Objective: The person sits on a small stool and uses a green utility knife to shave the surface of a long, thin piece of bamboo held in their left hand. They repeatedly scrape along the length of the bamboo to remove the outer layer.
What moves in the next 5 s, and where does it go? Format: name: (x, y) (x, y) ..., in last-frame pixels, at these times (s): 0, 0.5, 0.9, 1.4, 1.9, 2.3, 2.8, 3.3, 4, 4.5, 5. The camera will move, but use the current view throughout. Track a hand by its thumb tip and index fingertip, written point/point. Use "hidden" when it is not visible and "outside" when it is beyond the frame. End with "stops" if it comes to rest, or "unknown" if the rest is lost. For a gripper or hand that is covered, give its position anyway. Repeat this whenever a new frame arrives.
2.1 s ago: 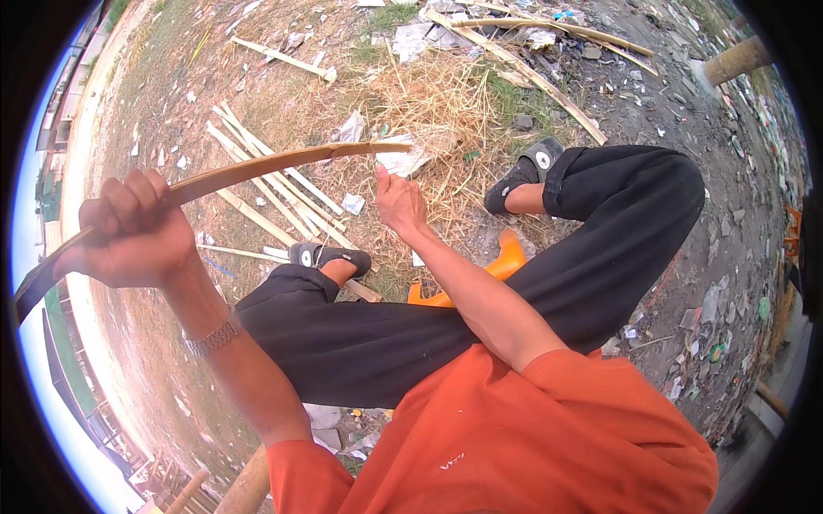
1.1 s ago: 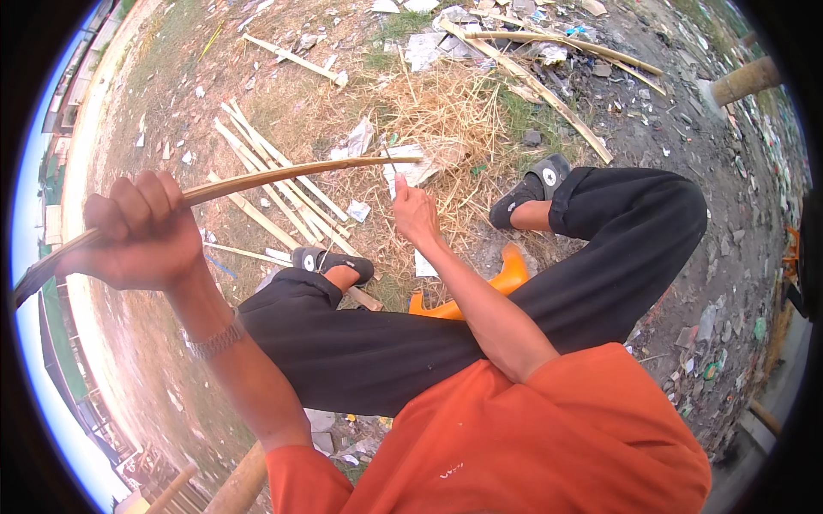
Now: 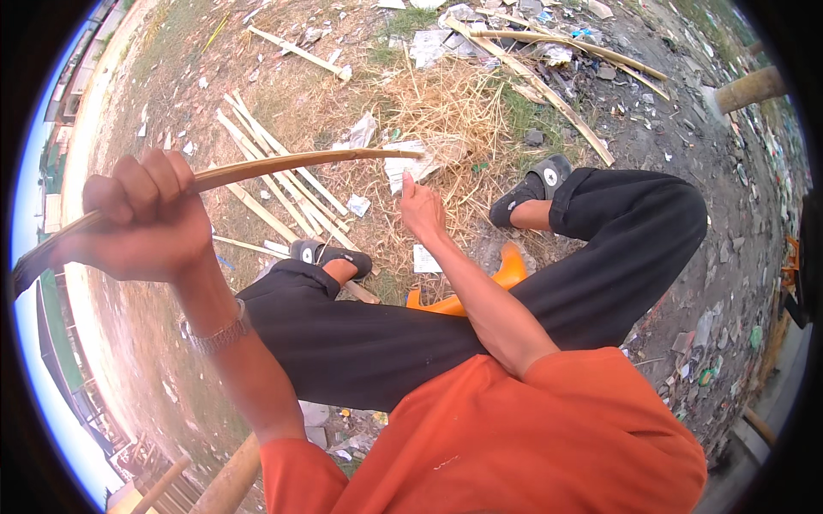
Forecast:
green utility knife: (405, 171) (395, 166) (395, 166) (385, 165) (377, 163) (383, 168) (373, 152) (371, 161) (379, 162) (380, 163) (395, 160)
right hand: (403, 172)/(406, 198) (400, 173)/(403, 199) (392, 165)/(393, 192) (383, 164)/(388, 188) (387, 168)/(393, 197) (394, 178)/(397, 205) (376, 157)/(382, 189) (375, 164)/(376, 195) (382, 162)/(384, 191) (384, 170)/(388, 199) (393, 165)/(399, 190)

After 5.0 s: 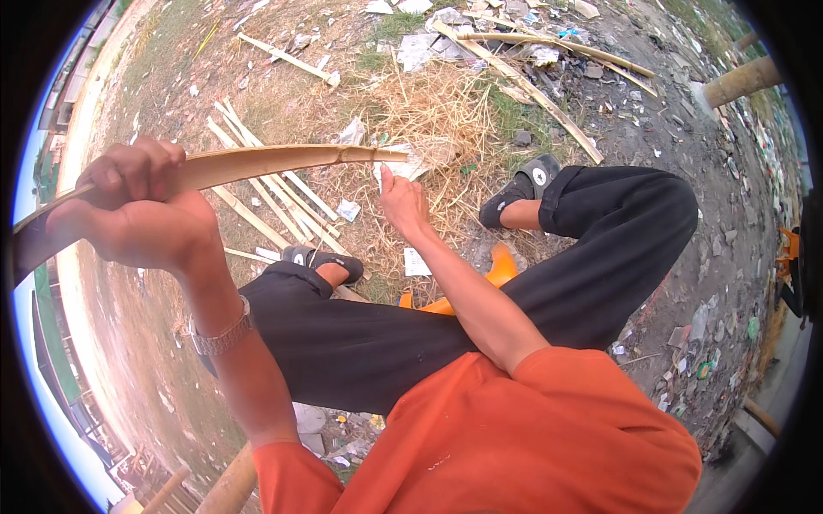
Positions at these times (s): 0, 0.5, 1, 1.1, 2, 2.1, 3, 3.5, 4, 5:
long thin bamboo strip: (219, 168) (221, 164) (232, 164) (231, 167) (249, 159) (247, 160) (241, 160) (246, 157) (229, 159) (211, 169)
green utility knife: (382, 163) (402, 187) (386, 165) (370, 158) (391, 164) (394, 167) (384, 160) (414, 172) (398, 160) (414, 161)
left hand: (45, 238)/(115, 181) (43, 242)/(114, 180) (39, 229)/(110, 199) (36, 233)/(107, 211) (39, 232)/(104, 198) (38, 229)/(102, 189) (39, 216)/(103, 191) (39, 218)/(104, 194) (44, 213)/(106, 190) (51, 238)/(108, 198)
right hand: (380, 168)/(386, 193) (402, 184)/(406, 210) (383, 161)/(389, 189) (377, 162)/(383, 189) (396, 169)/(396, 196) (395, 169)/(394, 196) (397, 163)/(399, 188) (418, 173)/(420, 196) (405, 164)/(410, 187) (415, 162)/(418, 185)

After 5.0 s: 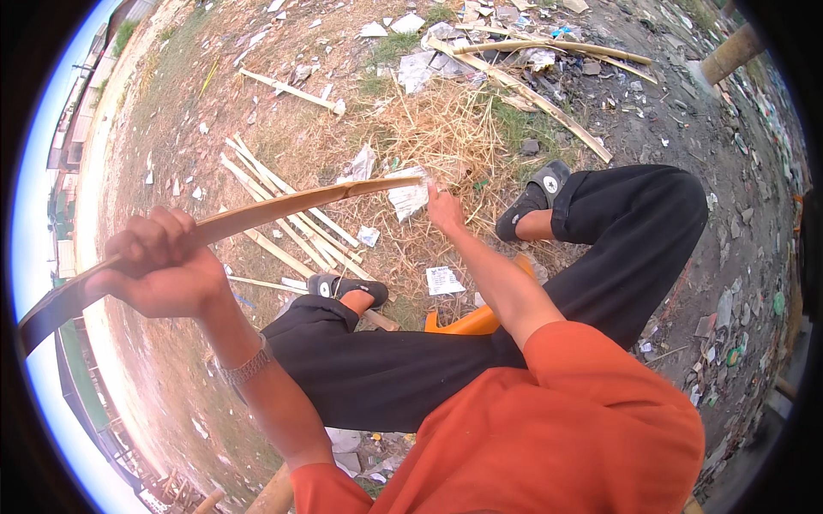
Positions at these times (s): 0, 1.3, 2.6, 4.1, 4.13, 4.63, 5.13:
long thin bamboo strip: (231, 222) (243, 214) (243, 217) stops
green utility knife: (428, 182) (407, 187) (424, 188) (391, 198) (394, 199) (400, 196) (402, 197)
left hand: (86, 295)/(137, 256) (86, 281)/(134, 243) (86, 282)/(136, 252) (88, 318)/(139, 285) (88, 317)/(139, 284) (84, 307)/(135, 274) (84, 311)/(137, 273)
right hand: (429, 184)/(434, 205) (413, 185)/(420, 208) (430, 191)/(441, 207) (398, 203)/(399, 235) (397, 203)/(398, 235) (404, 200)/(408, 230) (406, 199)/(410, 224)

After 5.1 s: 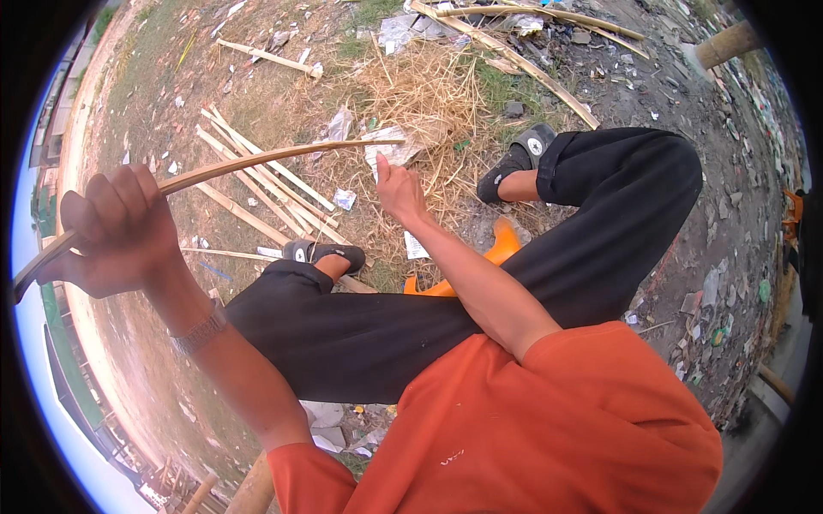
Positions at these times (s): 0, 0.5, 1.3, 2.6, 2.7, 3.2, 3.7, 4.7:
long thin bamboo strip: (208, 171) (200, 171) (215, 168) (216, 168) (212, 167) (213, 173) (208, 154) (206, 171)
green utility knife: (378, 153) (392, 146) (387, 146) (403, 153) (393, 143) (403, 155) (382, 140) (384, 148)
left hand: (45, 285)/(94, 237) (41, 281)/(90, 235) (37, 286)/(80, 244) stops
right hand: (382, 154)/(387, 182) (392, 150)/(393, 177) (390, 150)/(391, 178) (405, 149)/(410, 175) (395, 148)/(400, 171) (404, 156)/(405, 180) (384, 143)/(383, 176) (385, 151)/(393, 177)

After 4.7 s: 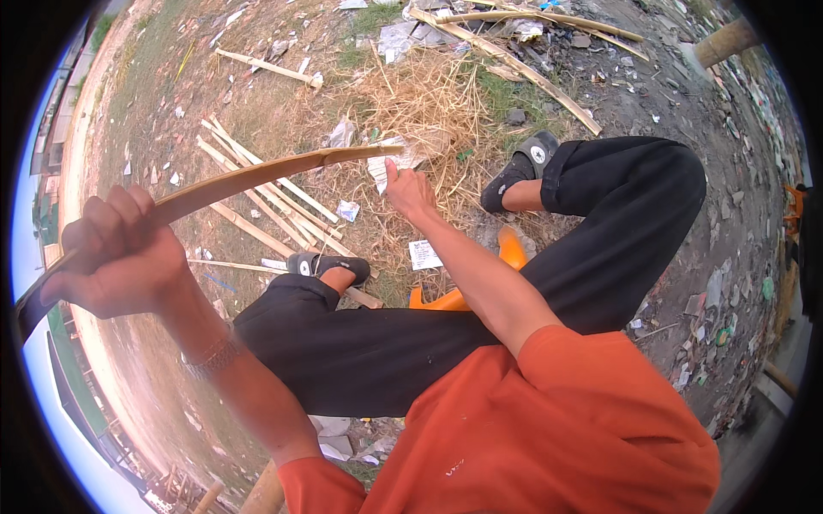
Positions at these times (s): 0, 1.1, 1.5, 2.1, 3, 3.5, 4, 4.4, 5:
green utility knife: (387, 158) (393, 156) (391, 157) (400, 154) (417, 157) (386, 158) (373, 156) (372, 150) (378, 155)
right hand: (388, 161)/(396, 187) (393, 160)/(396, 188) (396, 159)/(401, 184) (404, 159)/(414, 178) (420, 160)/(425, 182) (391, 162)/(392, 193) (376, 159)/(378, 184) (378, 158)/(384, 181) (380, 159)/(387, 181)

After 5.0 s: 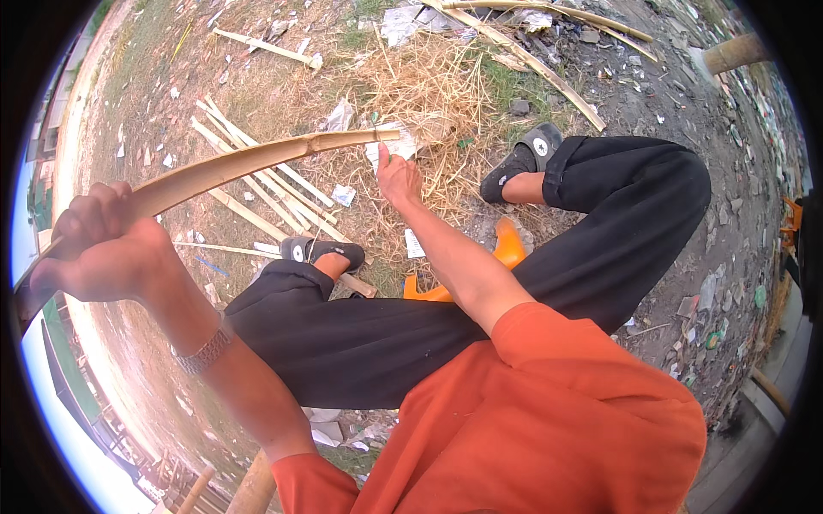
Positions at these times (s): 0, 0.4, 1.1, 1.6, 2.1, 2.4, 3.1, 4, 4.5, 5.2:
long thin bamboo strip: (197, 179) (197, 178) (205, 176) (194, 179) (203, 167) (200, 178) (209, 175) (209, 184) (219, 194) (223, 179)
green utility knife: (379, 141) (390, 141) (396, 146) (416, 145) (412, 144) (408, 136) (382, 147) (403, 135) (376, 159) (379, 152)
right hand: (381, 146)/(388, 169) (391, 146)/(392, 171) (399, 150)/(406, 173) (420, 151)/(427, 170) (412, 147)/(422, 168) (407, 141)/(412, 163) (384, 151)/(383, 183) (404, 143)/(402, 173) (380, 163)/(386, 205) (381, 152)/(382, 193)

